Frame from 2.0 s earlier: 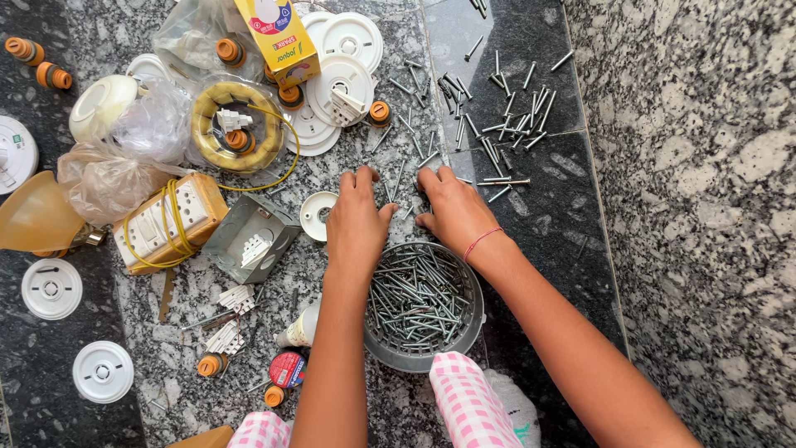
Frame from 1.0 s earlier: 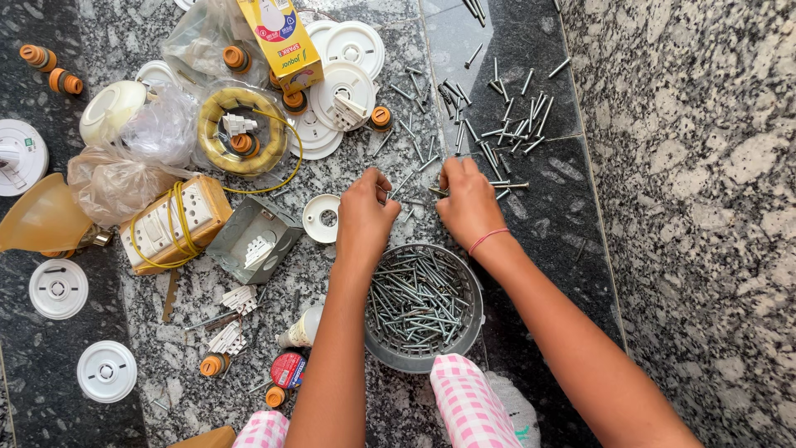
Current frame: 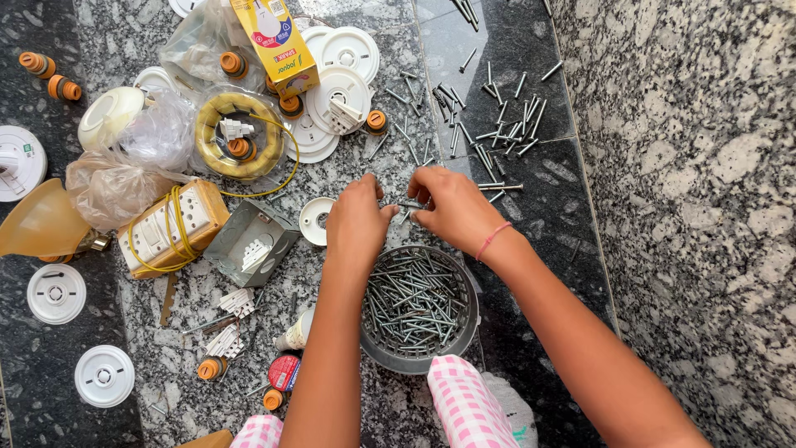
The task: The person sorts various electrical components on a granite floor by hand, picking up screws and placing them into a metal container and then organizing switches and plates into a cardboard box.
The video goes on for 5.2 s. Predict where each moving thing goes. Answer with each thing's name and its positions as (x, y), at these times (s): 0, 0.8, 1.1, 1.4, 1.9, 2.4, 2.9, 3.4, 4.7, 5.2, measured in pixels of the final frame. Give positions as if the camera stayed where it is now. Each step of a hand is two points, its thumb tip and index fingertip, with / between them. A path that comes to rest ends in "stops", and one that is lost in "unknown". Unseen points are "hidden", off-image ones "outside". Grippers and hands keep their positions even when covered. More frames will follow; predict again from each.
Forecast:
round grey basket of screws: (418, 309) (418, 309) (418, 309) (418, 303) (389, 226) (391, 208) (388, 210) stops
handful of steel screws: (516, 127) (516, 127) (516, 127) (516, 127) (520, 122) (496, 147) (493, 144) (385, 199) hidden hidden
left hand: (396, 209)/(375, 199) (395, 297)/(392, 286) (389, 271)/(375, 262) (377, 254)/(381, 245) (369, 168)/(373, 161) (369, 134)/(369, 121) (355, 144)/(362, 134) (331, 215)/(332, 202) (404, 210)/(410, 199) (398, 215)/(401, 202)
right hand: (414, 215)/(416, 194) (415, 211)/(418, 202) (434, 226)/(437, 217) (453, 229)/(460, 216) (481, 133)/(543, 84) (465, 142)/(482, 137) (481, 102)/(485, 130) (368, 183)/(379, 190) (477, 193)/(491, 174) (482, 186)/(493, 176)

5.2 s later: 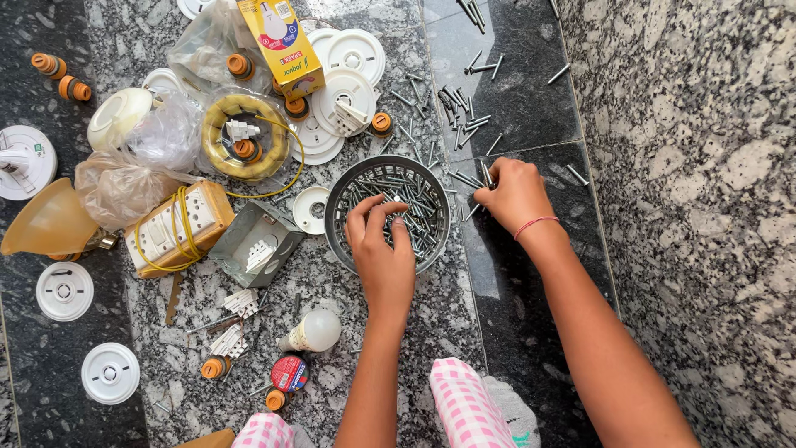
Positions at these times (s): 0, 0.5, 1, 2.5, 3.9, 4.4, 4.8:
round grey basket of screws: (387, 217) (387, 217) (387, 217) (374, 242) stops
small bunch of steel screws: (485, 182) (402, 199) hidden hidden hidden hidden hidden
left hand: (399, 224)/(402, 211) (379, 220)/(382, 205) (388, 231)/(392, 205) (375, 251)/(346, 223) (372, 256)/(348, 223) (354, 261)/(351, 236) (339, 259)/(338, 238)
right hand: (483, 193)/(494, 183) (416, 204)/(421, 189) (453, 213)/(484, 190) (433, 202)/(453, 178) (399, 223)/(407, 209) (466, 224)/(468, 218) (426, 229)/(427, 223)

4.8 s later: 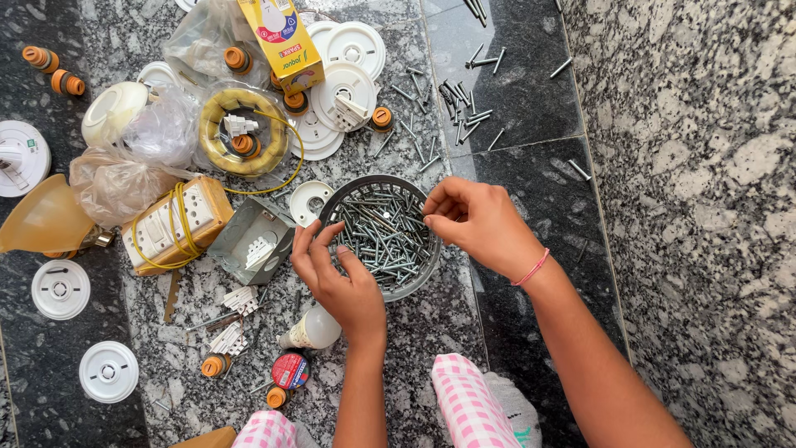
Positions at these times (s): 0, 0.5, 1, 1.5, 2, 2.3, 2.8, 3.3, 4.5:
single steel screw: (580, 169) (580, 169) (580, 169) (580, 169) (553, 160) (403, 212) hidden hidden hidden
cluster of steel screws: (458, 102) (458, 102) (458, 102) (458, 102) (458, 102) (458, 102) (455, 102) (454, 127) hidden
left hand: (342, 250)/(341, 228) (391, 240)/(399, 220) (394, 239)/(399, 221) (391, 241)/(392, 220) (391, 241)/(393, 220) (386, 242)/(382, 219) (385, 243)/(378, 218) (383, 245)/(377, 220) (414, 246)/(396, 215)
right hand: (430, 220)/(432, 214) (562, 232)/(578, 213) (555, 239)/(555, 219) (457, 187)/(464, 169) (541, 185)/(548, 162) (418, 225)/(415, 199) (436, 123)/(481, 88) (451, 137)/(463, 122) (428, 179)/(429, 128)

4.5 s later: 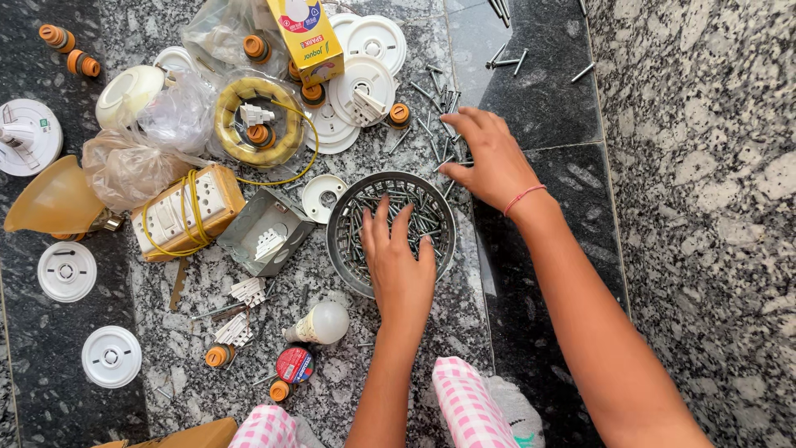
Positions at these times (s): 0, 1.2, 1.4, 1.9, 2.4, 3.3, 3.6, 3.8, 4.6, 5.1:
left hand: (424, 240)/(408, 208) (408, 232)/(414, 221) (404, 232)/(411, 221) (406, 233)/(414, 223) (380, 239)/(377, 210) (380, 237)/(380, 210) (381, 238)/(384, 211) (383, 236)/(383, 210) (382, 233)/(371, 206) (382, 235)/(371, 205)
right hand: (441, 173)/(445, 122) (465, 181)/(469, 176) (462, 184)/(469, 177) (467, 177)/(476, 168) (401, 232)/(394, 214) (430, 209)/(439, 207) (450, 165)/(467, 157) (450, 162)/(456, 158) (418, 173)/(389, 130) (429, 155)/(421, 142)

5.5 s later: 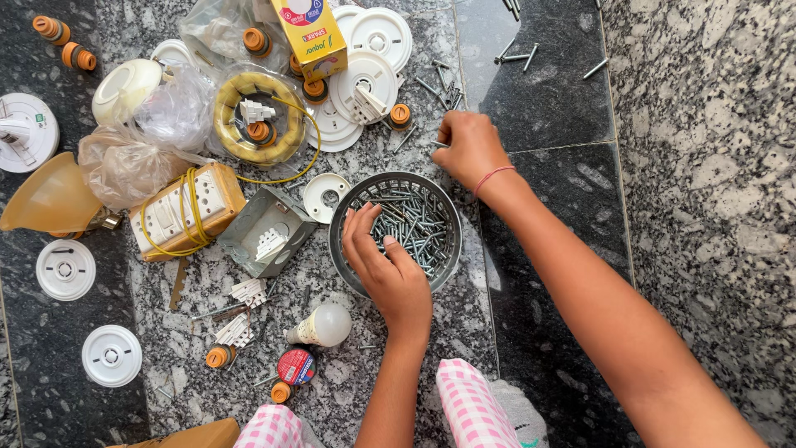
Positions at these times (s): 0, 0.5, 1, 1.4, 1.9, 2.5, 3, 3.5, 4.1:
few steel screws: (515, 56) (515, 56) (515, 56) (515, 56) (515, 56) (515, 56) (505, 53) (514, 94) (516, 113)
right hand: (439, 151)/(446, 140) (403, 228)/(404, 214) (416, 141)/(403, 127) (421, 151)/(420, 137) (417, 174)/(424, 169) (569, 73)/(605, 59) (534, 70)/(500, 32) (520, 98)/(521, 92) (527, 125)/(520, 116)

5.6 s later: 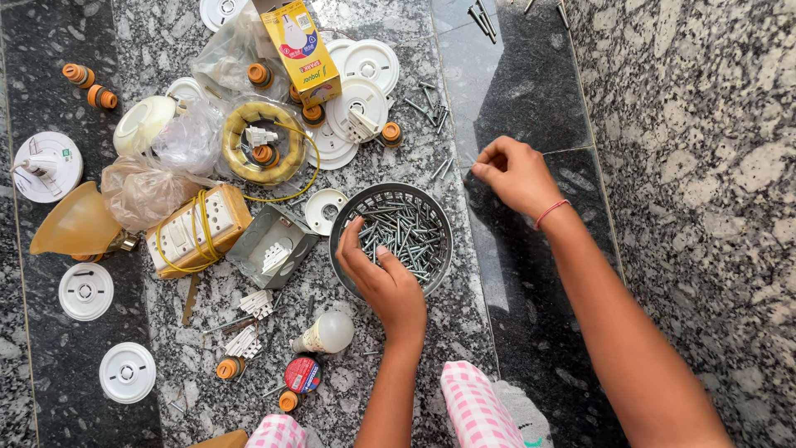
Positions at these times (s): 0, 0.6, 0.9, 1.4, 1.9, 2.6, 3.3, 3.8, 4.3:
left hand: (381, 251)/(358, 220) (378, 250)/(352, 223) (378, 249)/(352, 222) (379, 249)/(354, 222) (380, 249)/(358, 220) (378, 246)/(356, 219) (368, 255)/(339, 228) (351, 245)/(329, 221) (346, 162)/(343, 151)
right hand: (474, 168)/(483, 165) (445, 185)/(449, 171) (450, 184)/(458, 177) (431, 182)/(436, 171) (387, 157)/(383, 148) (387, 145)/(394, 140) (423, 182)/(423, 177) (450, 184)/(450, 159) (525, 224)/(493, 170)

